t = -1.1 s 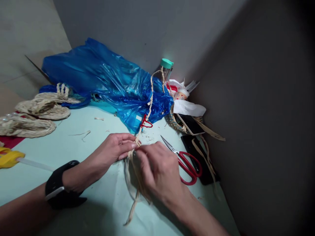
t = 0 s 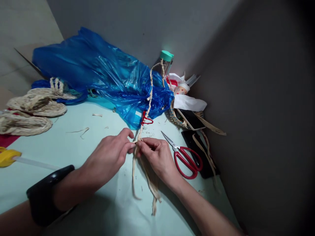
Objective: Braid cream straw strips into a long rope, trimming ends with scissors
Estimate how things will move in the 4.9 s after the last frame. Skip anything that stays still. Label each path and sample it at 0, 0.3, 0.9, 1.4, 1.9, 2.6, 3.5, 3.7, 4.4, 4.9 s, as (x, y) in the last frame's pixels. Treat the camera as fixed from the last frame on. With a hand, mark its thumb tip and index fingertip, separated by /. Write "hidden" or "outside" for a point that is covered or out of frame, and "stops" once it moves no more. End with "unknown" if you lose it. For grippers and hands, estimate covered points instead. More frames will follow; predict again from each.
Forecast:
left hand: (133, 142)/(134, 142) (136, 154)/(136, 161) (143, 142)/(146, 140) (140, 143)/(143, 139) (142, 145)/(141, 151) (142, 145)/(141, 153) (139, 147)/(140, 138) (140, 149)/(141, 140) (143, 147)/(142, 150) (139, 148)/(138, 153)
right hand: (139, 142)/(137, 155) (140, 142)/(136, 154) (140, 143)/(135, 152) (139, 146)/(134, 156) (145, 150)/(144, 154) (141, 156)/(137, 155) (138, 146)/(138, 160) (141, 147)/(139, 160) (150, 144)/(149, 134) (137, 146)/(139, 155)

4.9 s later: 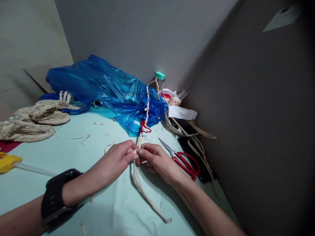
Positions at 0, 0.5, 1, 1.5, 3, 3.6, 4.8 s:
single cream straw strip: (202, 158) (202, 158) (202, 158) (202, 158) (202, 158) (202, 158) (199, 147)
left hand: (139, 151)/(138, 157) (139, 155)/(136, 167) (129, 171)/(139, 170) (144, 146)/(147, 144) (144, 148)/(139, 155) (144, 151)/(139, 155) (142, 150)/(140, 156)
right hand: (137, 149)/(139, 159) (141, 149)/(137, 159) (136, 150)/(132, 155) (139, 149)/(138, 157) (149, 150)/(149, 160) (147, 161)/(150, 172) (208, 155)/(203, 155)

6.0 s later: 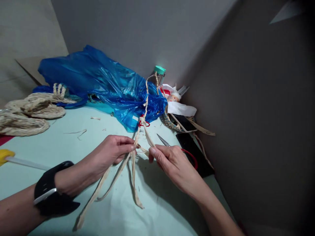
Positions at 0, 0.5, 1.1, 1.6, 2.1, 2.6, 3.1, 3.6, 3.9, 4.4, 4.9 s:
single cream straw strip: (150, 141) (148, 160) (144, 162) hidden hidden hidden hidden hidden hidden hidden hidden
left hand: (139, 146)/(137, 149) (141, 146)/(139, 148) (140, 145)/(138, 150) (139, 146)/(138, 150) (141, 148)/(137, 154) (139, 149)/(136, 156) (136, 148)/(137, 152) (137, 151)/(137, 149) (134, 150)/(136, 145) (133, 148)/(135, 155) (134, 159)/(135, 167)
right hand: (150, 151)/(155, 167) (156, 172)/(168, 183) (148, 174)/(149, 157) (141, 149)/(141, 162) (146, 156)/(145, 159) (142, 160)/(138, 158) (123, 174)/(126, 160) (133, 148)/(134, 161) (136, 147)/(142, 163) (137, 147)/(133, 163) (137, 148)/(127, 149)

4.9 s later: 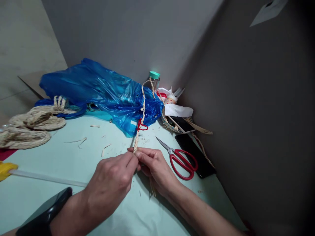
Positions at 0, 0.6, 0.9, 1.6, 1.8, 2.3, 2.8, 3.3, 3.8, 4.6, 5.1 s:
left hand: (133, 163)/(135, 171) (140, 151)/(138, 157) (138, 155)/(138, 157) (135, 157)/(136, 160) (136, 157)/(137, 158) (138, 156)/(136, 160) (138, 155)/(137, 157) (137, 155)/(138, 155) (134, 159)/(134, 155) (132, 169)/(137, 177) (136, 161)/(138, 164)
right hand: (135, 152)/(127, 154) (134, 154)/(137, 166) (135, 156)/(134, 168) (143, 160)/(141, 164) (140, 156)/(141, 167) (140, 157)/(139, 167) (135, 176)/(129, 167) (140, 151)/(137, 151) (135, 157)/(138, 171) (134, 158)/(126, 163) (135, 154)/(128, 160)

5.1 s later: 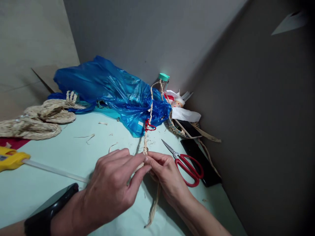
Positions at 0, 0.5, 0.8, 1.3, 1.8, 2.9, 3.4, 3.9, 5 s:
braided cream straw rope: (146, 142) (144, 144) (143, 144) (140, 147) stops
left hand: (145, 163)/(145, 166) (146, 167)/(151, 160) (145, 158)/(139, 160) (140, 161)/(139, 171) (140, 161)/(143, 168) (138, 165)/(142, 161) (130, 173)/(140, 159) (141, 186)/(147, 174) (141, 163)/(142, 174)
right hand: (143, 155)/(136, 161) (142, 156)/(132, 159) (141, 159)/(131, 162) (150, 169)/(144, 175) (140, 184)/(132, 185) (137, 161)/(141, 174) (139, 169)/(138, 165) (141, 164)/(140, 161) unknown

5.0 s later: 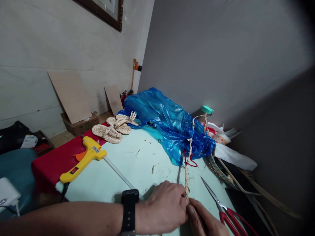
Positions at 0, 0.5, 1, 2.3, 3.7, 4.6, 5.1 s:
braided cream straw rope: (187, 177) (186, 180) (187, 180) (190, 181) (197, 182) (196, 184) (196, 185)
left hand: (187, 198)/(186, 211) (181, 205)/(177, 219) (190, 204)/(185, 219) unknown

